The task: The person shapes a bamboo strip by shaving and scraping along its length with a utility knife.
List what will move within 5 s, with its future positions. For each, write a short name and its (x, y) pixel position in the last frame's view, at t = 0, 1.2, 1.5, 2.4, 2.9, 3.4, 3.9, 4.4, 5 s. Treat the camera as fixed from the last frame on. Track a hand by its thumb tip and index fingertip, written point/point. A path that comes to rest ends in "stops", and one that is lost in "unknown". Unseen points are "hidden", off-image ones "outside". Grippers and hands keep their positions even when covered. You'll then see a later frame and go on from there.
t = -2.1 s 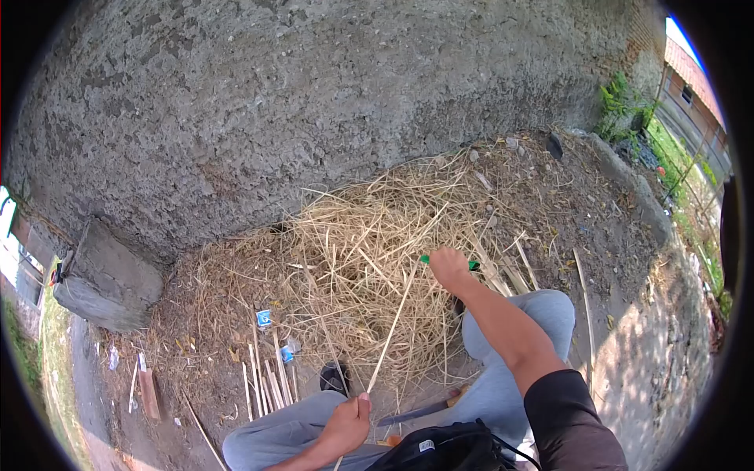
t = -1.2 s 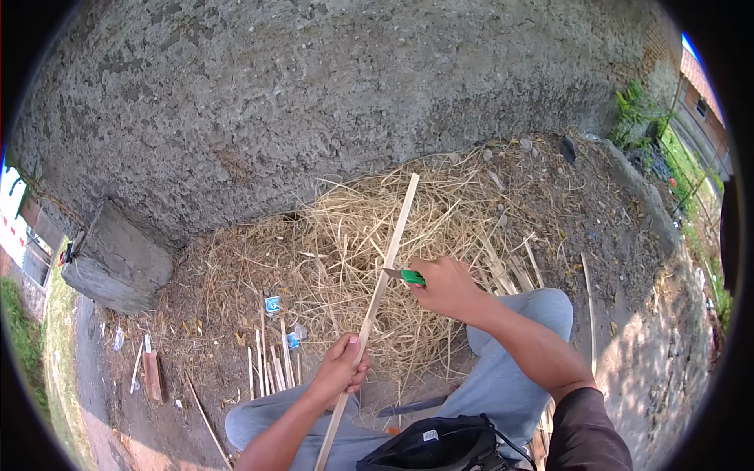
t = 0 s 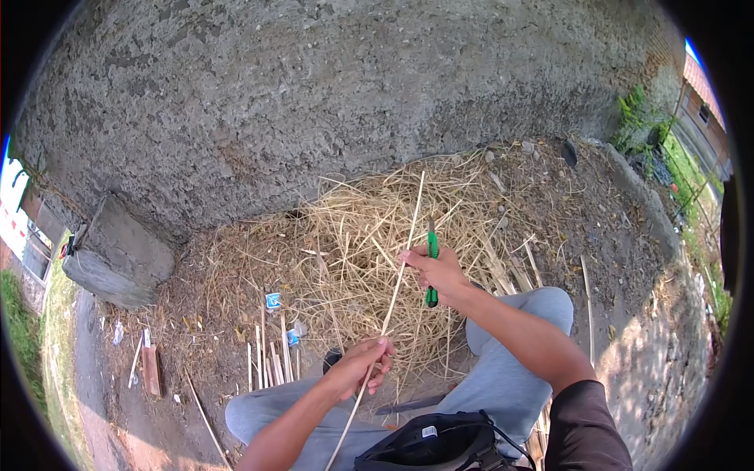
long thin bamboo strip: (389, 318) (401, 351) (381, 326) (381, 325) (381, 358) (330, 397) (341, 327) (368, 259) (337, 267)
green utility knife: (432, 261) (461, 243) (447, 275) (424, 281) (447, 264) (470, 266) (469, 248) (483, 226) (462, 243)
left hand: (381, 335)/(391, 352) (397, 368)/(387, 372) (377, 358)/(368, 360) (381, 358)/(373, 359) (368, 395)/(360, 399) (311, 446)/(309, 448) (329, 385)/(305, 389) (337, 283)/(320, 277) (310, 294)/(292, 279)
right hand: (405, 254)/(409, 257) (450, 248)/(452, 249) (441, 279)/(440, 275) (417, 281)/(419, 282) (442, 266)/(443, 266) (459, 266)/(460, 263) (441, 234)/(442, 226) (459, 203)/(453, 205) (448, 216)/(435, 216)

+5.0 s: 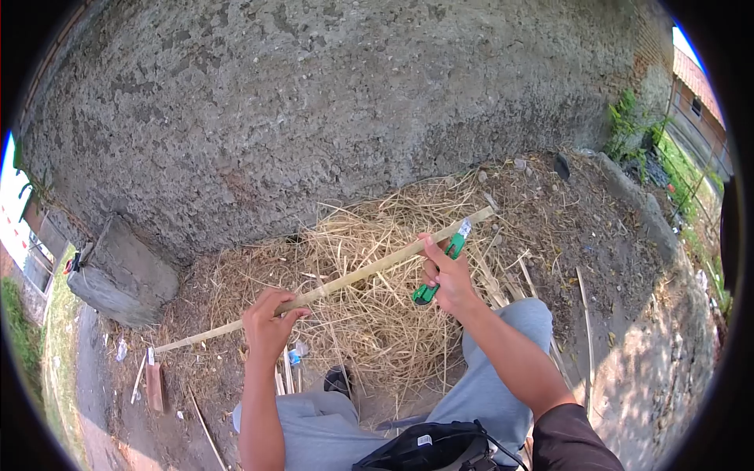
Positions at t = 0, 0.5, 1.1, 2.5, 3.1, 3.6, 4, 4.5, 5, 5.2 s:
long thin bamboo strip: (330, 287) (325, 291) (337, 302) (345, 289) (358, 278) (356, 284) (360, 279) (352, 285) (343, 293) (341, 293)
green utility knife: (444, 263) (445, 269) (419, 293) (427, 280) (426, 283) (450, 263) (450, 257) (477, 249) (489, 254) (489, 252)
left hand: (306, 312)/(290, 298) (315, 304)/(303, 299) (340, 310)/(330, 304) (328, 303)/(323, 297) (317, 299)/(314, 301) (317, 308)/(312, 314) (312, 307)/(311, 319) (303, 313)/(300, 316) stops
right hand: (429, 239)/(419, 239) (440, 234)/(432, 242) (397, 274)/(397, 287) (397, 273)/(403, 263) (399, 269)/(403, 264) (433, 239)/(431, 243) (439, 234)/(432, 241) (473, 216)/(464, 219) (485, 221)/(480, 224) (485, 220)/(480, 222)

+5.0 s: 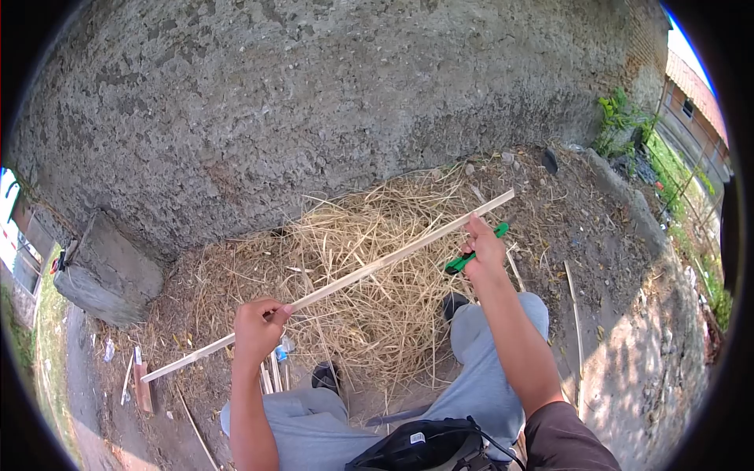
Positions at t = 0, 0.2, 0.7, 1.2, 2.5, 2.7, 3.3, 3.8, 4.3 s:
long thin bamboo strip: (330, 288) (327, 289) (354, 293) (375, 295) (350, 312) (358, 310) (365, 303) (356, 311) (350, 325)
green utility knife: (479, 247) (480, 246) (417, 271) (418, 270) (379, 303) stops
left hand: (289, 309)/(285, 310) (288, 308)/(283, 311) (330, 310)/(330, 333) (379, 341)/(363, 353) (356, 336)/(337, 357) (365, 340)/(342, 358) (383, 339)/(366, 348) (381, 338)/(363, 345) (362, 338)/(348, 335)
right hand: (475, 213)/(471, 217) (475, 212)/(470, 215) (397, 251)/(389, 255) (398, 267)/(403, 259) (368, 310)/(372, 300) (358, 312)/(370, 308) (362, 313)/(379, 310) (383, 306)/(387, 305) (379, 305)/(384, 306)

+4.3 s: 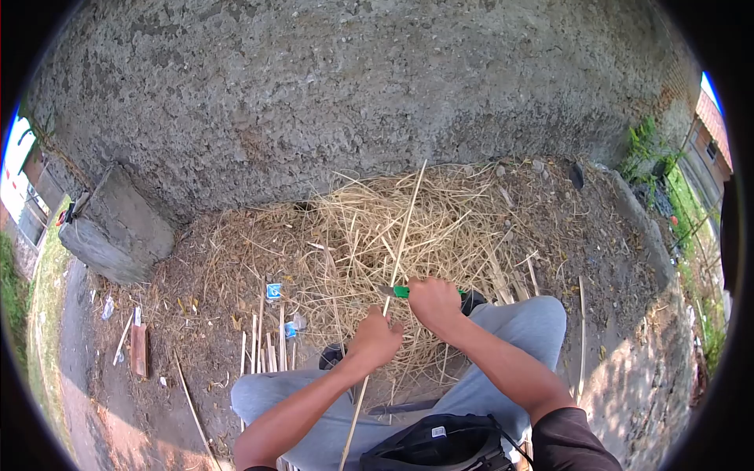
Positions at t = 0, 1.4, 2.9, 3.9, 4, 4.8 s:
long thin bamboo strip: (385, 310) (360, 312) (398, 297) (400, 288) (399, 296) (391, 309)
green utility knife: (418, 293) (488, 220) (429, 286) (429, 296) (429, 294) (469, 255)
left hand: (397, 324)/(381, 319) (363, 338)/(359, 343) (397, 334)/(400, 330) (385, 313)/(394, 330) (389, 314)/(397, 333) (371, 333)/(370, 353)
right hand: (416, 293)/(420, 293) (487, 230)/(491, 226) (429, 287)/(431, 285) (423, 294)/(424, 293) (423, 293)/(426, 293) (470, 262)/(470, 259)

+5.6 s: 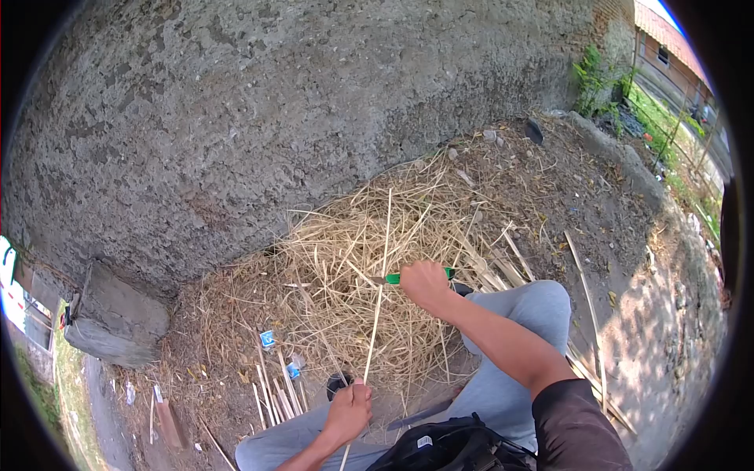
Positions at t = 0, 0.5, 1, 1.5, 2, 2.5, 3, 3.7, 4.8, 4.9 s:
long thin bamboo strip: (373, 336) (354, 411) (326, 374) (352, 344) (364, 339) (361, 327) (357, 329) (363, 338) (340, 415) (334, 410)
green utility knife: (415, 277) (453, 261) (378, 300) (392, 281) (400, 282) (400, 274) (393, 313) (398, 304) (438, 273) (431, 278)
left hand: (361, 381)/(367, 403) (316, 467)/outside (318, 437)/(334, 440) (338, 420)/(349, 432) (369, 402)/(342, 383) (355, 378)/(359, 376) (346, 363)/(359, 382) (355, 366)/(369, 390) (329, 454)/(337, 468) (328, 449)/(332, 461)
right hand: (410, 279)/(413, 279) (445, 262)/(447, 261) (377, 309)/(379, 307) (371, 293)/(370, 291) (369, 287)/(369, 290) (371, 287)/(373, 287) (382, 316)/(390, 313) (389, 309)/(395, 309) (427, 277)/(428, 276) (422, 282)/(424, 280)

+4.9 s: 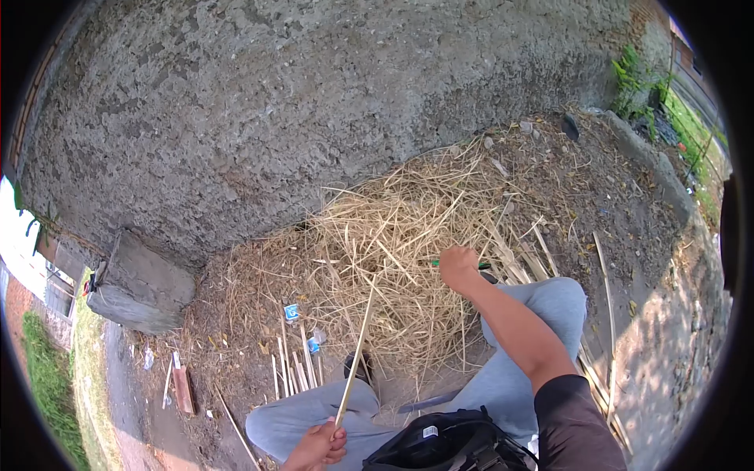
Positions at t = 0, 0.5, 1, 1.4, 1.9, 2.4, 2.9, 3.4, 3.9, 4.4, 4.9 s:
long thin bamboo strip: (349, 385) (352, 331) (353, 328) (358, 329) (369, 339) (349, 388) (356, 366) (316, 338) (335, 256) (344, 260) (363, 201)
green utility knife: (458, 264) (435, 220) (460, 216) (415, 268) (416, 288) (471, 253) (430, 280) (453, 215) (489, 189) (426, 245) (518, 172)
left hand: (337, 424)/(339, 436) (334, 365)/(345, 384) (327, 376)/(340, 395) (331, 374)/(344, 398) (360, 374)/(366, 401) (335, 434)/(339, 446) (341, 402)/(341, 419) (309, 369)/(298, 370) (326, 276)/(314, 257) (349, 270)/(339, 254) (248, 269)/(232, 264)
right hand: (449, 268)/(451, 265) (418, 223)/(425, 212) (434, 209)/(431, 214) (403, 272)/(416, 269) (408, 288)/(413, 289) (461, 253)/(462, 252) (435, 290)/(439, 285) (422, 225)/(427, 230) (481, 152)/(468, 165) (397, 226)/(394, 231) (506, 139)/(498, 144)

